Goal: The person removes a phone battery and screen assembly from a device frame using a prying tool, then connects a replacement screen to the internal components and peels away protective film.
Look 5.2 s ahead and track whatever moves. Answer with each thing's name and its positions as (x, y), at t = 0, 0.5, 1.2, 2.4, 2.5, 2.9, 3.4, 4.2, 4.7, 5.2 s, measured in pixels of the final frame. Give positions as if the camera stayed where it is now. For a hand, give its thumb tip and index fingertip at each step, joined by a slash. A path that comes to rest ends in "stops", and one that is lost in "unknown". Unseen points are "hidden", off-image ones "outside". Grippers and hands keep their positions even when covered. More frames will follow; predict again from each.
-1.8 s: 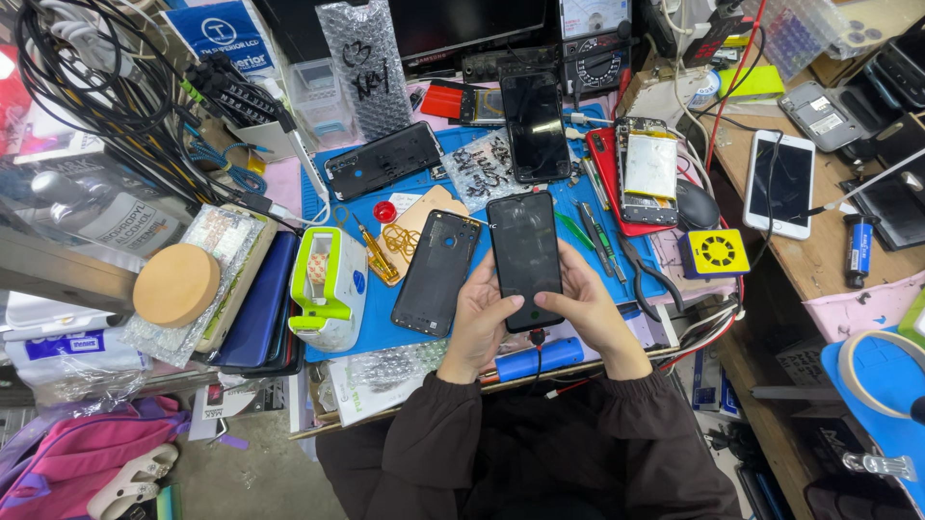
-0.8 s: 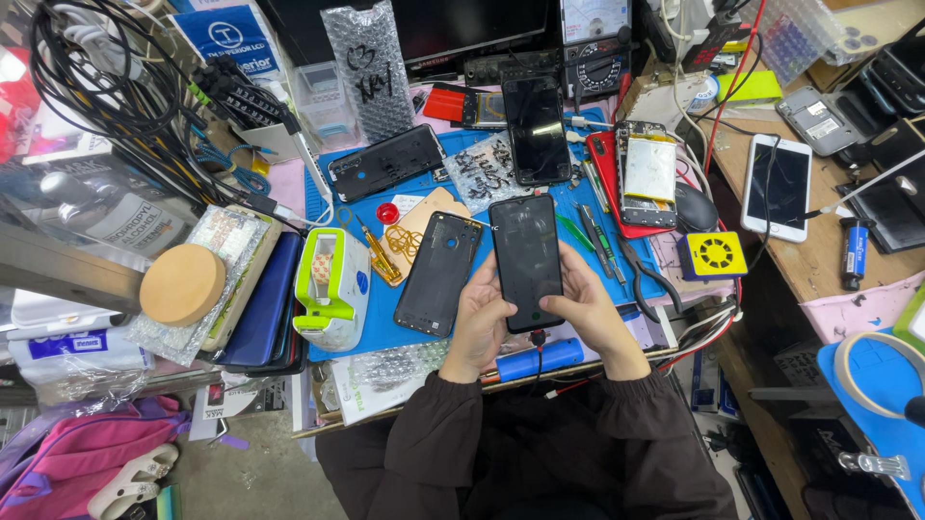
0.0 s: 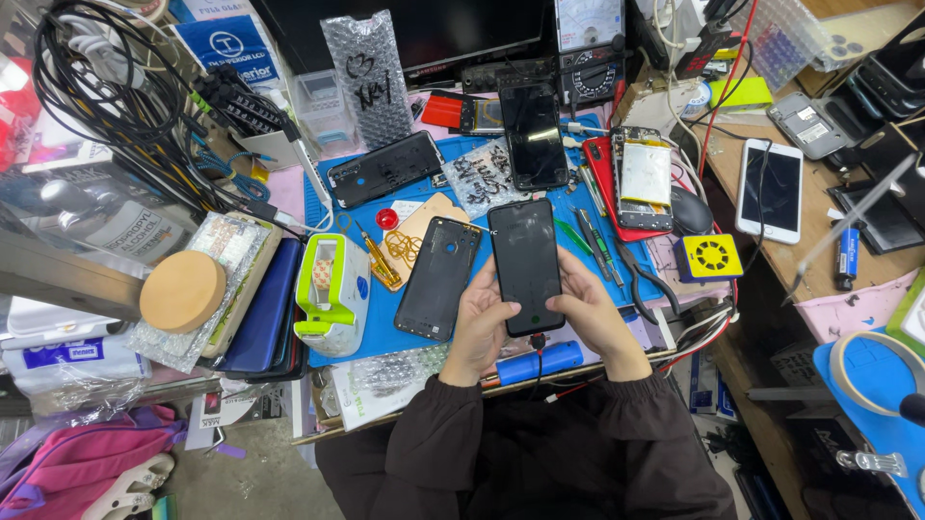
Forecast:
left hand: (519, 307)/(512, 244) (510, 300)/(509, 244) (509, 301)/(512, 245) (522, 302)/(515, 245) (523, 300)/(515, 245) (520, 305)/(515, 243) (527, 306)/(517, 243) (528, 307)/(518, 242) (535, 311)/(519, 240) (498, 274)/(514, 244)
right hand: (549, 307)/(538, 242) (559, 320)/(539, 243) (553, 321)/(538, 245) (550, 283)/(539, 251) (545, 290)/(538, 250) (550, 295)/(539, 249) (538, 308)/(539, 249) (541, 316)/(539, 244) (556, 310)/(544, 241) (558, 313)/(541, 246)

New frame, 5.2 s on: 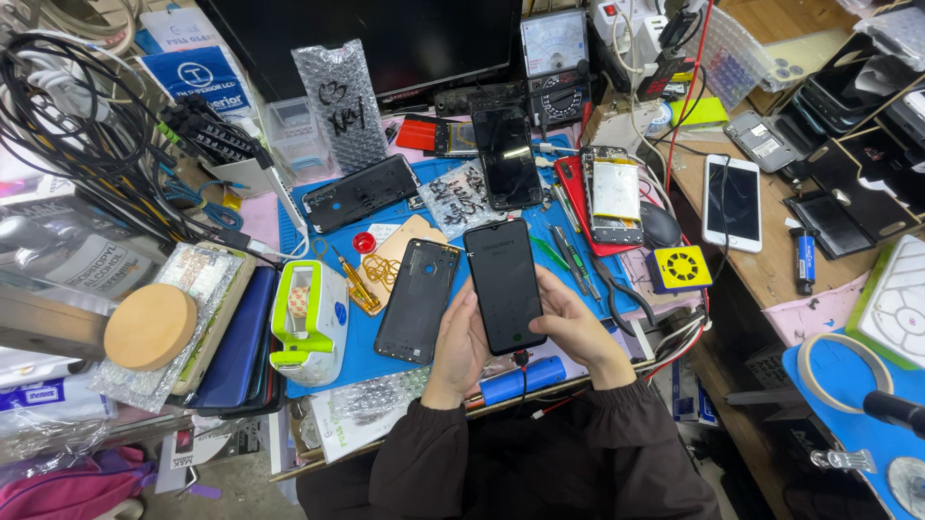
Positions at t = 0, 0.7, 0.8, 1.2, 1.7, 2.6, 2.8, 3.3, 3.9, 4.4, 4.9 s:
right hand: (535, 331)/(516, 265) (534, 340)/(515, 262) (533, 340)/(514, 263) (535, 341)/(515, 264) (522, 322)/(515, 268) (515, 317)/(513, 269) (524, 315)/(513, 268) (518, 325)/(512, 265) (531, 327)/(514, 263) stops

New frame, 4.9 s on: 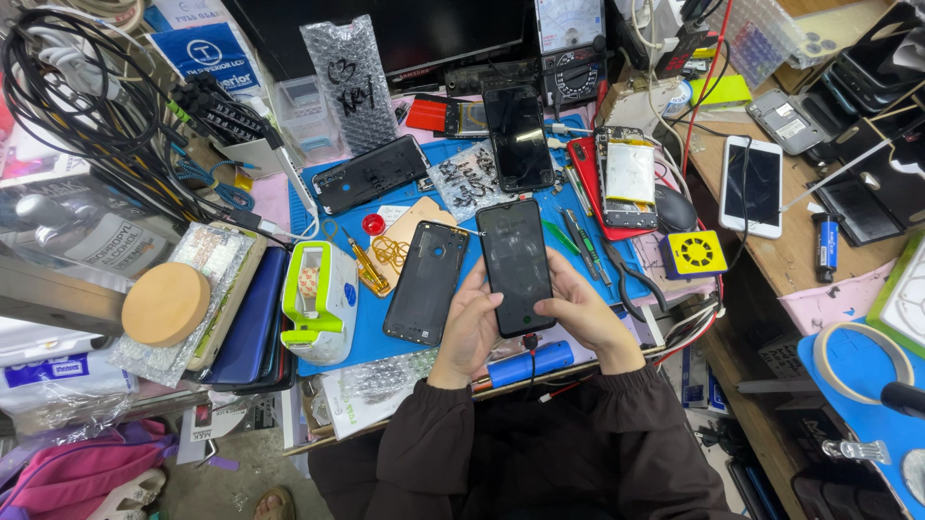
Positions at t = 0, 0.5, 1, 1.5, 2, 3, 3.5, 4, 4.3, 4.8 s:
left hand: (499, 297)/(501, 246) (474, 271)/(496, 244) (475, 271)/(497, 246) (475, 272)/(497, 246) (476, 273)/(499, 246) (478, 272)/(501, 247) (481, 275)/(500, 248) stops
right hand: (535, 312)/(524, 245) (530, 331)/(524, 241) (526, 337)/(525, 243) (544, 328)/(524, 246) (542, 327)/(523, 245) (534, 320)/(524, 243) (497, 275)/(494, 231) (524, 281)/(542, 231) (541, 312)/(559, 269) (537, 305)/(562, 250)

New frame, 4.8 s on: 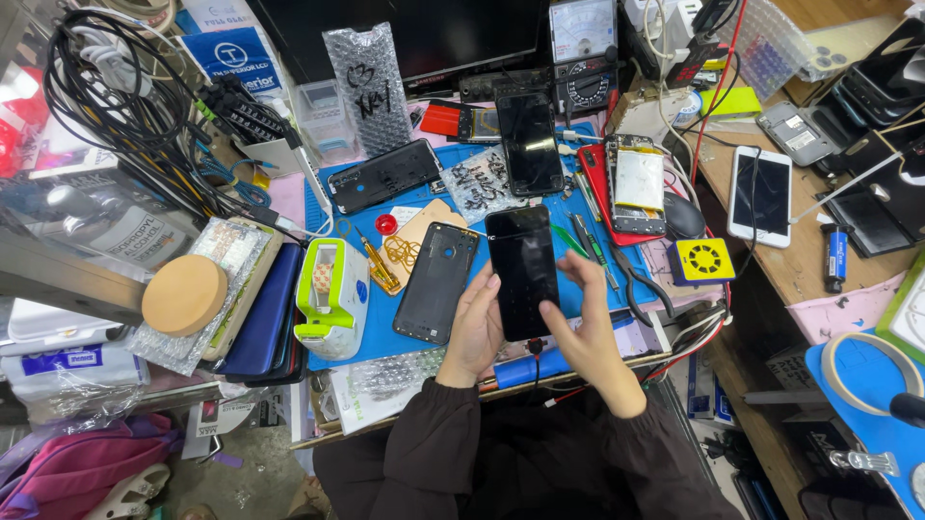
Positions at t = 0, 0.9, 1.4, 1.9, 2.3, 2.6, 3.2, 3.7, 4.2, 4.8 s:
dark blue-grey phone back cover: (435, 283) (435, 283) (435, 283) (435, 283) (435, 283) (435, 283) (435, 283) (435, 283) (436, 279) (433, 263)
left hand: (495, 278)/(509, 247) (490, 277)/(502, 247) (486, 276)/(503, 246) (488, 276)/(499, 243) (488, 276)/(498, 245) (487, 278)/(498, 248) (485, 279)/(497, 250) (488, 279)/(498, 247) (448, 295)/(469, 263) (437, 296)/(467, 274)
right hand: (544, 306)/(570, 251) (545, 320)/(537, 239) (543, 319)/(537, 239) (542, 310)/(539, 239) (543, 309)/(539, 241) (543, 312)/(537, 244) (540, 312)/(534, 245) (540, 310)/(537, 242) (407, 364)/(410, 339) (394, 322)/(406, 319)

